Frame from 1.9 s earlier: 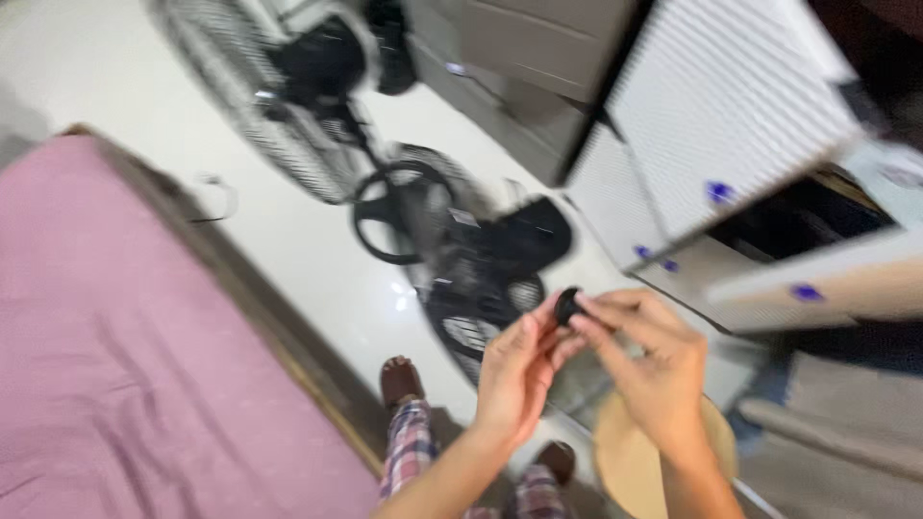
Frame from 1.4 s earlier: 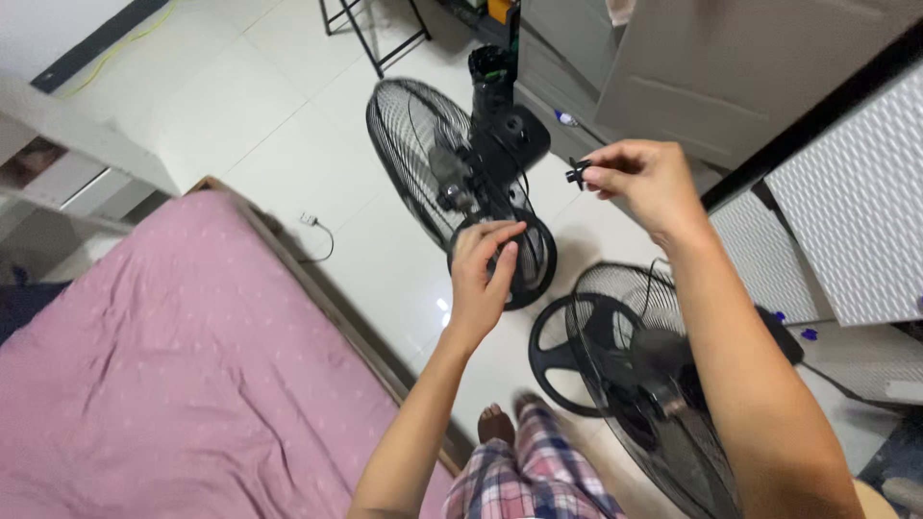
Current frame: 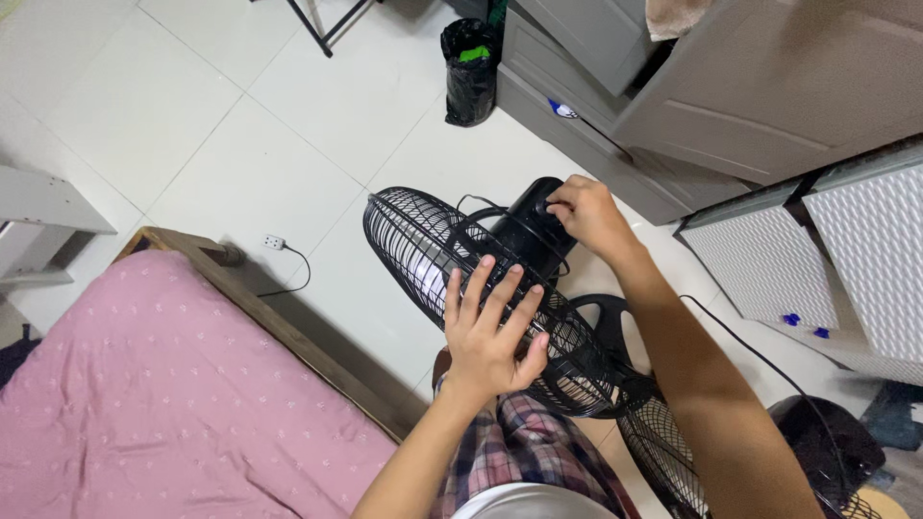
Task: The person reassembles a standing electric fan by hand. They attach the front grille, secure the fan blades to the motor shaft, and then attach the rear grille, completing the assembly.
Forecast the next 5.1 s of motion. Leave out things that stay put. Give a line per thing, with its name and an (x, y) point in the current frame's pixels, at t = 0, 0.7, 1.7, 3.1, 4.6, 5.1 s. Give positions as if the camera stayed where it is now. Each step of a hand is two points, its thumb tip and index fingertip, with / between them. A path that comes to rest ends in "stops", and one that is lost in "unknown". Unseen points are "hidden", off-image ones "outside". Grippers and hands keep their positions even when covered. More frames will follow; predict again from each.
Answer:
small black plastic knob: (548, 208) hidden hidden hidden hidden (567, 238)
left hand: (544, 333)/(538, 288) (549, 339)/(548, 301) (537, 345)/(541, 310) (536, 339)/(542, 300) (493, 283)/(501, 260) (506, 253)/(513, 244)
right hand: (549, 210)/(549, 200) (547, 215)/(545, 203) (546, 224)/(551, 221) (558, 209)/(561, 181) (557, 210)/(569, 213) (583, 247)/(578, 249)

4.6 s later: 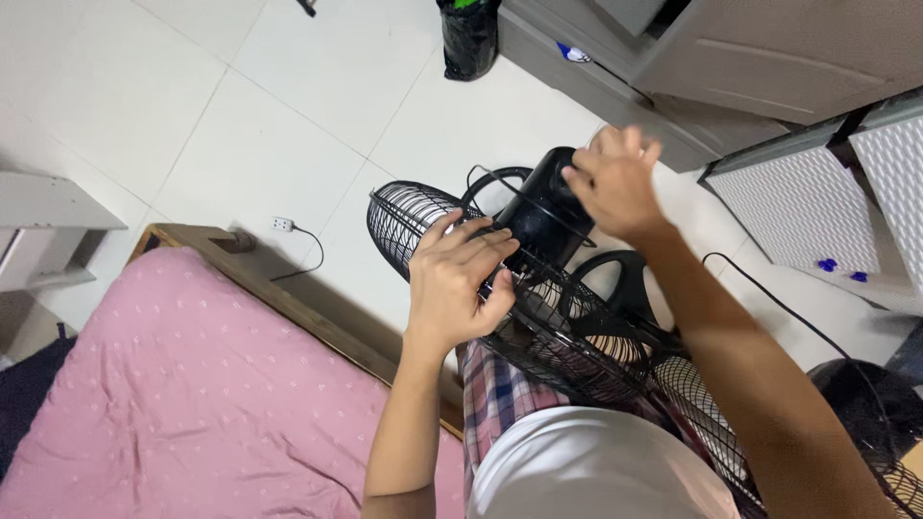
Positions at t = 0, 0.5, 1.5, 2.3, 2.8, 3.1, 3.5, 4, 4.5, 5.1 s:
small black plastic knob: hidden (581, 207) (587, 166) (571, 182) (562, 180) (553, 187) (553, 191) (549, 192) (554, 198) (558, 200)
left hand: (504, 274)/(510, 247) (515, 242)/(521, 229) (554, 180)/(571, 167) (555, 179)/(557, 179) (545, 187)/(548, 181) (541, 191)/(543, 185) (539, 193)/(541, 187) (540, 198)/(548, 181) (545, 205)/(547, 168) (544, 206)/(556, 167)
right hand: (567, 174)/(580, 175) (599, 215)/(594, 218) (608, 163)/(600, 161) (581, 180)/(574, 176) (566, 172)/(561, 169) (563, 180)/(553, 177) (567, 184)/(552, 183) (568, 194)/(551, 193) (562, 211)/(569, 182) (569, 208)/(566, 163)

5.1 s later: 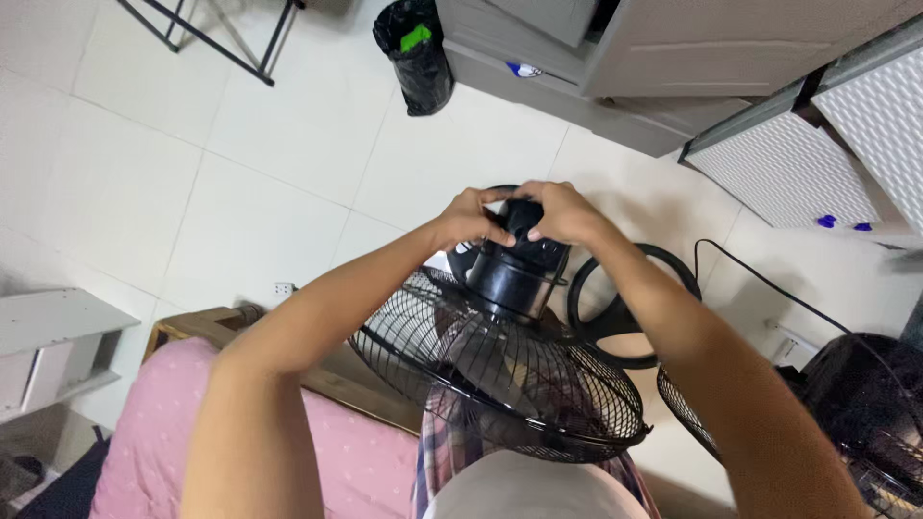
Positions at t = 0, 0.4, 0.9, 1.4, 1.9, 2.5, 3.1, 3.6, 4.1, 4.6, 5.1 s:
black standing fan: (502, 324) (500, 321) (497, 328) (513, 320) (525, 306) (525, 260) (529, 274) stops
black standing fan: (844, 440) (844, 440) (844, 440) (844, 440) (844, 440) (889, 374) (887, 403) (854, 396) (885, 394) outside outside
left hand: (507, 245)/(512, 200) (503, 242)/(508, 201) (501, 242)/(498, 211) (503, 227)/(508, 188) (592, 350)/(570, 302) (645, 327)/(641, 305) outside outside outside outside (647, 460)/(652, 356)
right hand: (533, 241)/(519, 196) (528, 237)/(519, 197) (525, 244)/(512, 205) (540, 240)/(526, 224) (557, 214)/(544, 195) outside outside outside/(911, 309) (919, 305)/(895, 296) outside outside

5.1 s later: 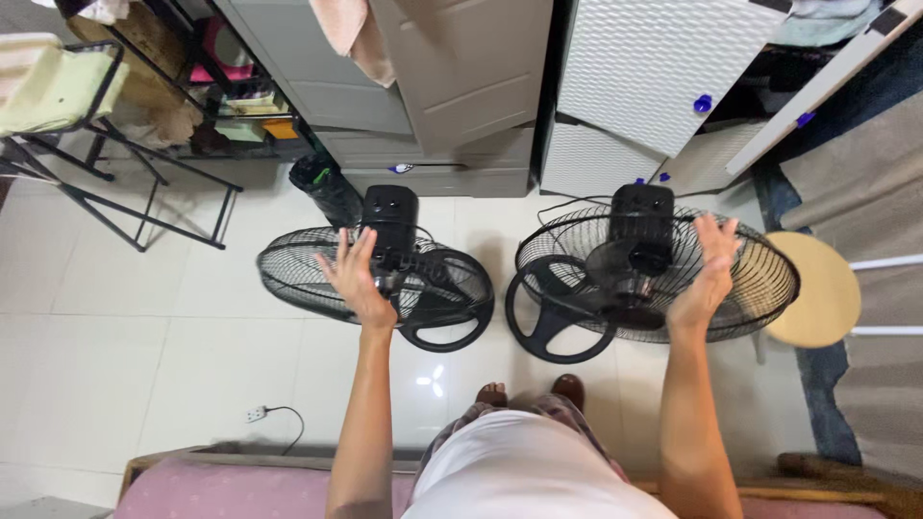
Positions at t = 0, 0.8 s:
left hand: (358, 274)/(371, 233) (321, 204)/(361, 128)
right hand: (728, 261)/(696, 221) (690, 195)/(633, 117)

